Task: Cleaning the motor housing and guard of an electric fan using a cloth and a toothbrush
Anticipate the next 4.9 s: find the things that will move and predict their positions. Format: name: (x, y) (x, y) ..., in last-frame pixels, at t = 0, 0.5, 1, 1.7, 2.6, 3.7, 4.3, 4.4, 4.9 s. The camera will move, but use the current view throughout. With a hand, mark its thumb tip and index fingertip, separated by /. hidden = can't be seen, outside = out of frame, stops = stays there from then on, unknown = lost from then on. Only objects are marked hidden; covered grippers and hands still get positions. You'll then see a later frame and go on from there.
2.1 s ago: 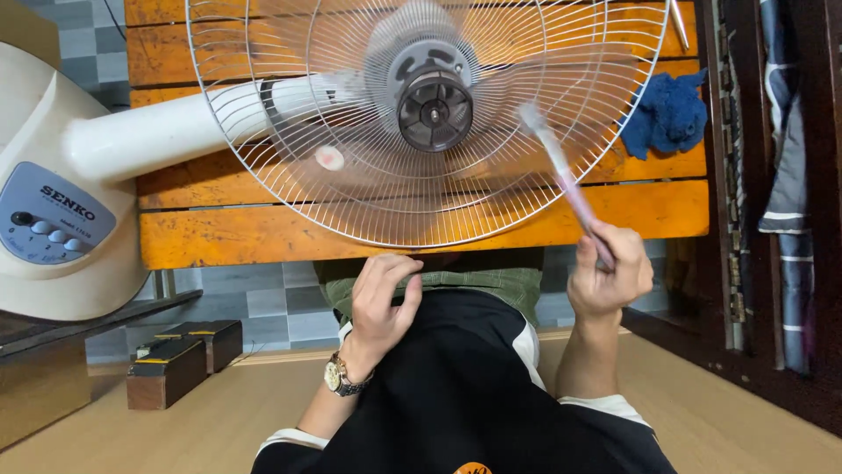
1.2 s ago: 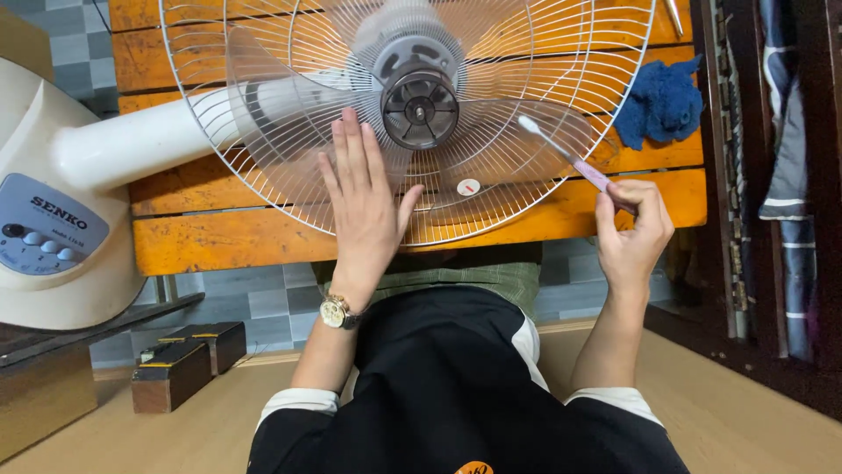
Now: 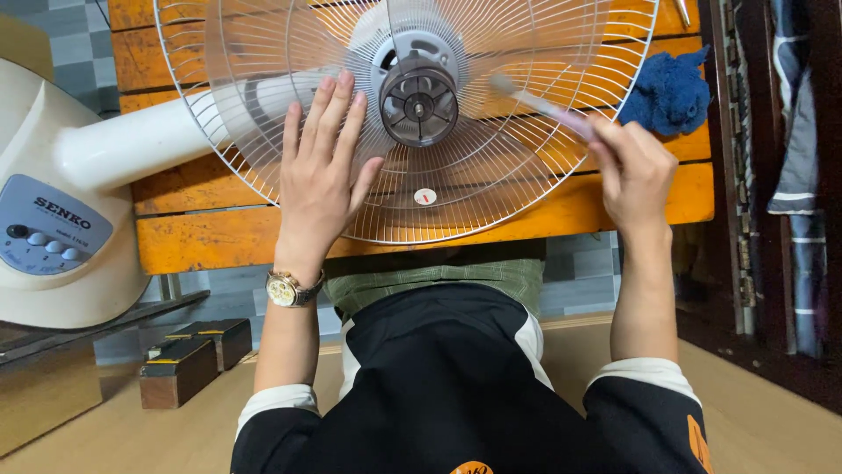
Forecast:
pink and white toothbrush: (555, 113) (552, 131) (549, 96) (535, 91) (575, 115) (545, 159) (547, 159) (543, 163) (562, 157)
right hand: (589, 141)/(587, 126) (585, 158)/(585, 141) (582, 134)/(572, 109) (582, 113)/(564, 95) (606, 162)/(597, 135) (575, 195)/(562, 172) (571, 199)/(563, 174) (579, 203)/(566, 180) (580, 198)/(573, 173)

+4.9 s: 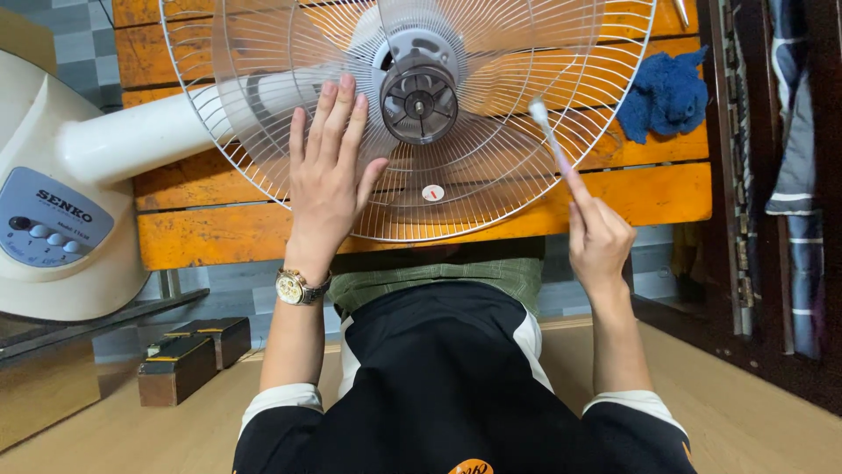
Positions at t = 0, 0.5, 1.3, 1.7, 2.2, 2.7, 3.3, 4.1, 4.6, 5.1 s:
pink and white toothbrush: (560, 157) (558, 152) (539, 139) (525, 121) (576, 118) (635, 134) (612, 123) (634, 118) (669, 156) (649, 125)
right hand: (579, 197)/(572, 172) (574, 200)/(568, 173) (565, 165)/(572, 157) (559, 135)/(567, 131) (604, 139)/(619, 139) (669, 154)/(684, 164) (643, 139)/(655, 146) (669, 139)/(682, 147) (701, 166)/(717, 173) (703, 133)/(705, 140)

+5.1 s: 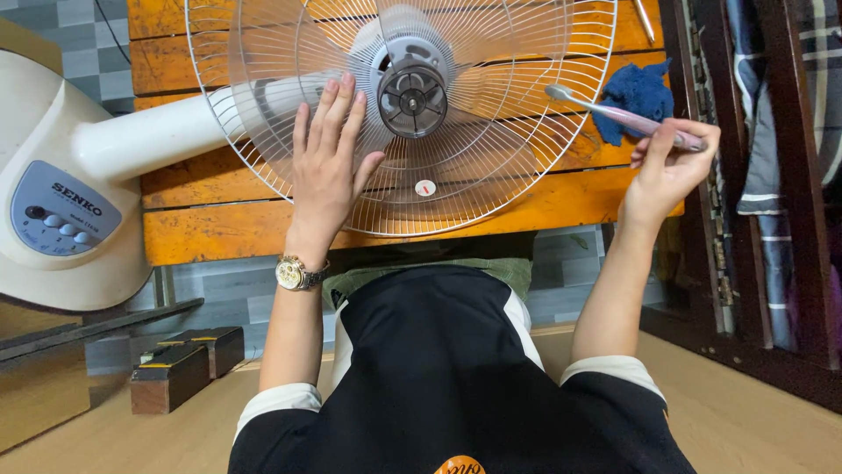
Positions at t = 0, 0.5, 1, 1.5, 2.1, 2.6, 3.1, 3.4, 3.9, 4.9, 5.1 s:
pink and white toothbrush: (625, 118) (605, 112) (519, 109) (569, 113) (607, 126) (620, 136) (590, 127) (636, 145) (672, 164) (578, 146) (570, 143)
right hand: (672, 123)/(675, 131) (648, 116)/(652, 122) (563, 110)/(557, 109) (613, 114)/(609, 118) (651, 131)/(648, 135) (671, 144)/(667, 146) (636, 137)/(634, 138) (683, 157)/(680, 161) (726, 190)/(726, 194) (613, 154)/(617, 156) (610, 154)/(611, 152)

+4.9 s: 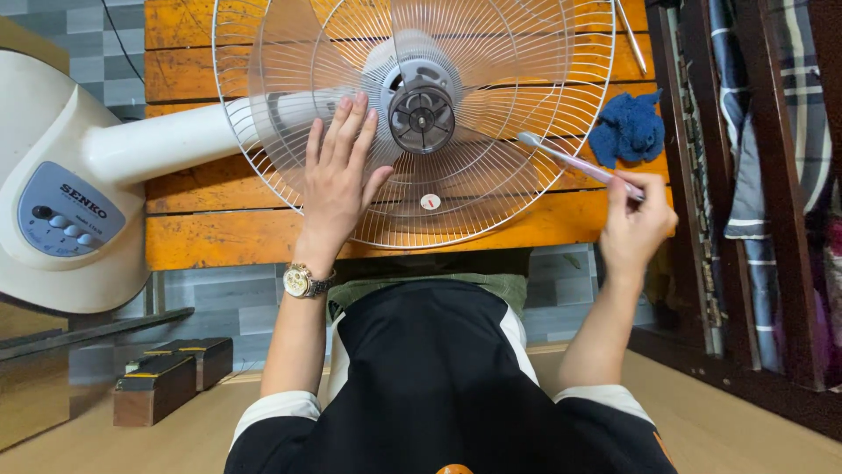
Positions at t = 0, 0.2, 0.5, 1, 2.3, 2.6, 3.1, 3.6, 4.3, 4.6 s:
pink and white toothbrush: (580, 166) (572, 163) (522, 144) (620, 185) (549, 162) (600, 192) (590, 177) (523, 155) (606, 194) (576, 178)
left hand: (398, 166)/(377, 112) (398, 166)/(377, 112) (399, 165)/(378, 111) (396, 163)/(376, 113) (385, 151)/(381, 100) stops
right hand: (613, 174)/(617, 176) (611, 174)/(611, 172) (556, 154)/(558, 152) (659, 205)/(658, 212) (583, 176)/(581, 181) (638, 209)/(638, 216) (624, 192)/(624, 199) (566, 171)/(563, 172) (642, 212)/(646, 222) (609, 194)/(612, 201)

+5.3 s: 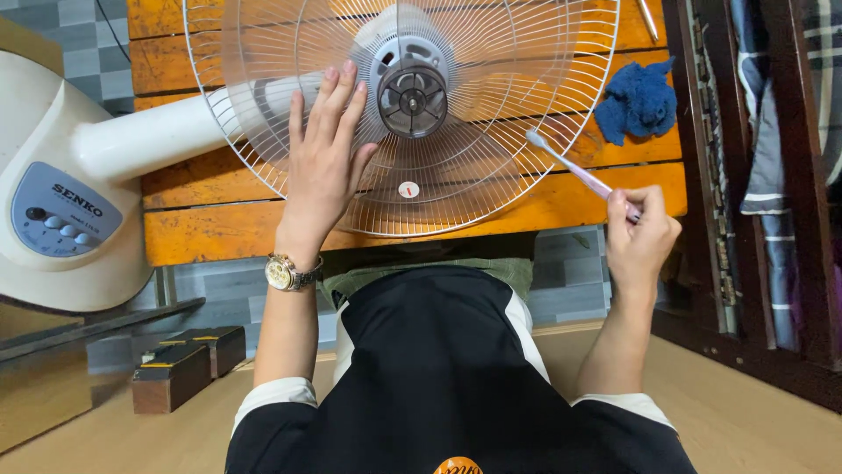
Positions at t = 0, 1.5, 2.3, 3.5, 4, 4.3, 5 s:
pink and white toothbrush: (583, 175) (585, 179) (574, 199) (516, 153) (501, 157) (528, 165) (514, 168)
left hand: (374, 142)/(365, 89) (363, 134)/(372, 77) (426, 146)/(403, 101) (396, 121)/(429, 73) (399, 115)/(429, 73) (394, 113)/(429, 74) (385, 125)/(429, 74)
right hand: (620, 191)/(622, 203) (618, 194)/(622, 203) (603, 214)/(599, 210) (552, 172)/(548, 171) (535, 174)/(533, 173) (559, 181)/(558, 185) (553, 189)/(541, 178)

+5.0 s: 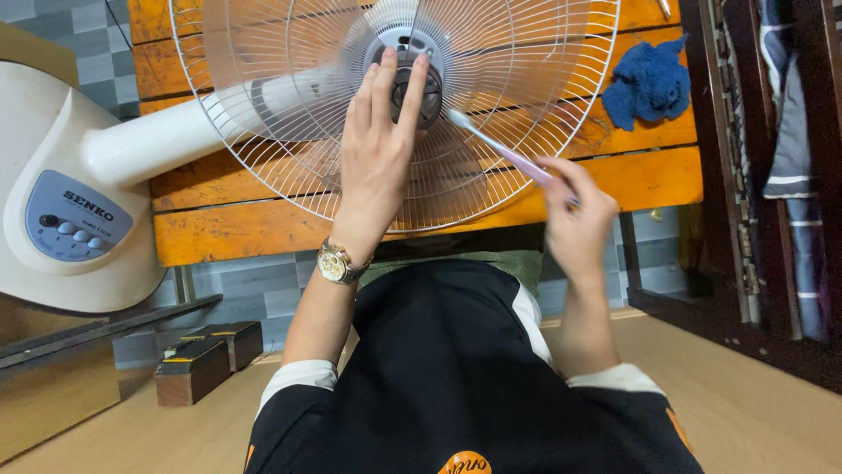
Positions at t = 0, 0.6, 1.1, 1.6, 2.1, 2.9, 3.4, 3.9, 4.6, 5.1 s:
pink and white toothbrush: (512, 157) (575, 196) (527, 169) (508, 159) (576, 217) (571, 173) (541, 188) (530, 199) (467, 171) (502, 184)
left hand: (376, 117)/(418, 62) (386, 108)/(417, 61) (392, 108)/(418, 63) (389, 111)/(424, 66) (378, 120)/(420, 65) (386, 114)/(420, 63) (389, 110)/(421, 63) (401, 129)/(432, 66) (425, 116)/(433, 67) (411, 110)/(434, 66)
right hand: (553, 178)/(541, 166) (606, 210)/(600, 208) (574, 193)/(561, 175) (540, 184)/(536, 181) (600, 219)/(590, 218) (606, 189)/(603, 185) (587, 190)/(584, 187) (560, 218)/(561, 213) (485, 198)/(478, 198) (530, 215)/(525, 223)

